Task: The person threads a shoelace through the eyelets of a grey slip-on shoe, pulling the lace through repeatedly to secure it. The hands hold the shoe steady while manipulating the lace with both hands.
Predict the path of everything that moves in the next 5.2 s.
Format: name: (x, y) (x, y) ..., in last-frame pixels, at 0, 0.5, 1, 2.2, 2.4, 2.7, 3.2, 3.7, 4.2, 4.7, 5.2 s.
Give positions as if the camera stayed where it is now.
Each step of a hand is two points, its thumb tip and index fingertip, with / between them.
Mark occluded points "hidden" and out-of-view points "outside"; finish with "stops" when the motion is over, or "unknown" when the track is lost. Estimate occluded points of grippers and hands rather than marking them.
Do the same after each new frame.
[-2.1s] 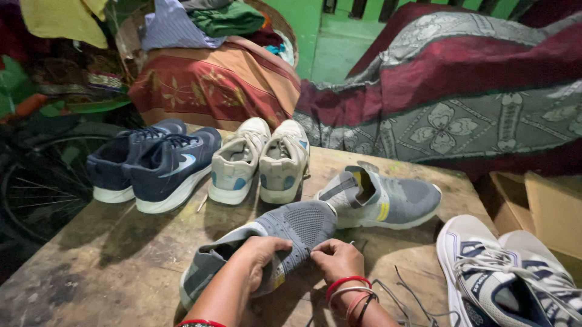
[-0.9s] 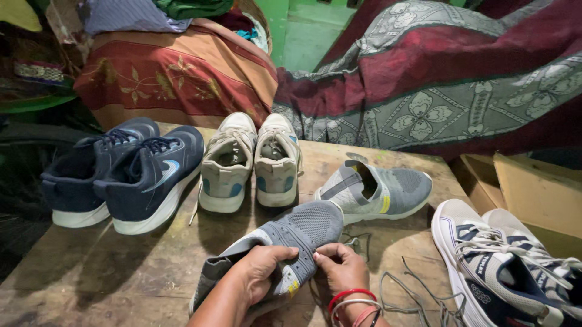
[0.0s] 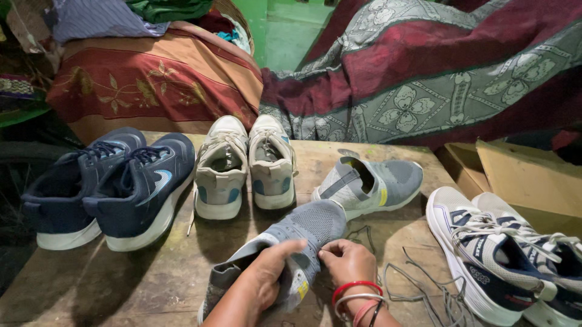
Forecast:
grey knit slip-on shoe: (280, 243) (275, 246) (277, 244) (279, 247) (277, 243) (280, 245) (281, 245) (277, 246) (270, 248) (276, 247) (272, 259)
grey shoelace: (364, 233) (362, 240) (364, 240) (368, 237) (365, 246) (366, 233) (370, 241) (362, 290) (354, 281) (358, 279) (330, 243)
left hand: (304, 241)/(309, 245) (308, 244)/(305, 255) (309, 238)/(307, 249) (313, 256)/(309, 260) (310, 254)/(312, 258) (309, 255)/(314, 255) (311, 257)/(315, 257) (309, 258)/(314, 256) (307, 255)/(312, 251) (306, 257)/(310, 257) (299, 248)/(296, 257)
right hand: (322, 252)/(326, 249) (318, 258)/(320, 255) (320, 256)/(324, 251) (320, 248)/(324, 244) (321, 249)/(323, 240) (327, 263)/(332, 250) (331, 270)/(320, 240) (321, 249)/(325, 243) (314, 242)/(329, 239) (316, 211)/(333, 211) (332, 207)/(328, 212)

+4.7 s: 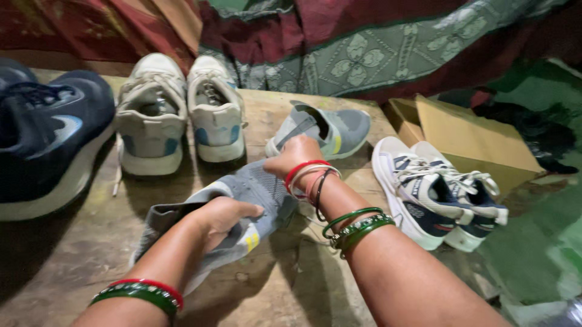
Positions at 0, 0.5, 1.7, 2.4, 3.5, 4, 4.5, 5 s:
grey knit slip-on shoe: (229, 203) (226, 216) (233, 205) (235, 210) (222, 218) (221, 217) (234, 211) (232, 212)
grey shoelace: (314, 227) (286, 196) (325, 115) (296, 172) (306, 151) (313, 154) (321, 160) (322, 164)
left hand: (262, 211)/(266, 212) (255, 202)/(251, 213) (260, 228)/(258, 187) (241, 192)/(229, 171) (220, 189)/(204, 204) (248, 197)/(222, 218) (254, 200)/(251, 205) (245, 202)/(250, 206)
right hand: (271, 164)/(288, 164) (287, 159)/(283, 165) outside (338, 70)/(339, 67) (262, 182)/(262, 177) (262, 189)/(258, 180) (268, 191)/(264, 187) (268, 190)/(270, 184)

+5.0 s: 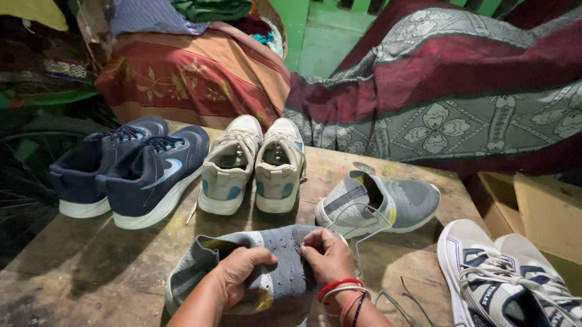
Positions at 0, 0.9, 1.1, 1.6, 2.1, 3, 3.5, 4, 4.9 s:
grey shoelace: (366, 234) (366, 236) (363, 236) (361, 236) (360, 239) (356, 236) (351, 268) (360, 282) (362, 244)
left hand: (275, 257)/(281, 261) (275, 259)/(282, 260) (273, 258)/(281, 260) (272, 258)/(279, 259) (272, 258)/(279, 260) (280, 241)/(284, 253) (276, 242)/(283, 256) (284, 243)/(286, 259) (284, 250)/(283, 264)
right hand: (303, 249)/(307, 244) (303, 245)/(311, 244) (300, 245)/(310, 244) (299, 245)/(305, 239) (297, 243)/(306, 240) (301, 250)/(311, 245) (299, 252)/(307, 244) (301, 253)/(305, 241) (308, 254)/(317, 251)

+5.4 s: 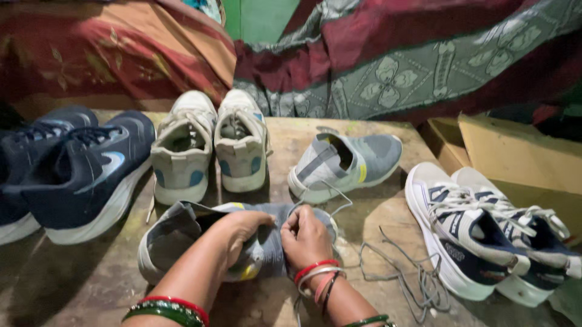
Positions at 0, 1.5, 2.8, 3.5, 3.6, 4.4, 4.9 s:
grey shoelace: (341, 204) (342, 212) (338, 223) (338, 222) (339, 221) (339, 221) (343, 228)

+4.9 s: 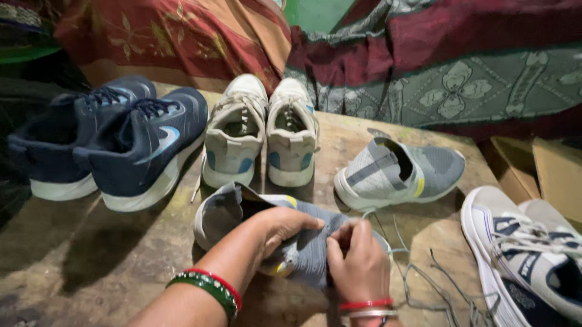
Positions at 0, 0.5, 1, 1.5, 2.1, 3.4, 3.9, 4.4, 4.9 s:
grey shoelace: (397, 243) (399, 239) (396, 245) (401, 253) (399, 237) (400, 228) (403, 245) (401, 243) (396, 236)
left hand: (321, 222)/(314, 237) (322, 224)/(317, 238) (325, 224)/(318, 240) (324, 228)/(315, 236) (323, 224)/(323, 236) (325, 221)/(315, 228) (324, 222)/(307, 229) (322, 227)/(302, 232) (322, 228)/(315, 237)
right hand: (331, 238)/(345, 230) (331, 238)/(342, 229) (331, 237)/(344, 233) (334, 242)/(343, 226) (338, 240)/(344, 240) (335, 238)/(344, 240) (331, 236)/(335, 238) (331, 239)/(335, 238) (331, 241)/(339, 246)

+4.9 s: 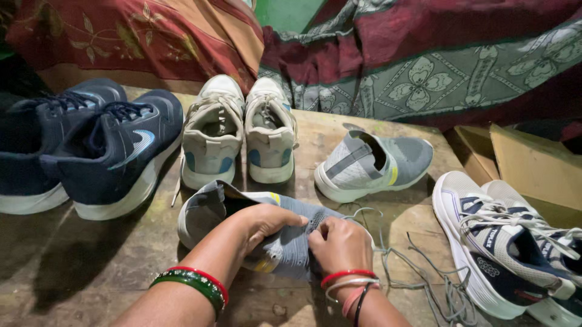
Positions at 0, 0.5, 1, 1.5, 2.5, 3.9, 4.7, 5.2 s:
grey shoelace: (375, 223) (378, 223) (378, 234) (381, 231) (376, 226) (376, 224) (377, 227) (377, 229)
right hand: (314, 232)/(322, 237) (313, 236)/(320, 238) (317, 237)/(323, 235) (317, 233)/(324, 237) (333, 241)/(334, 245) (320, 232)/(324, 232) (321, 237)/(334, 230) (323, 233)/(336, 225)

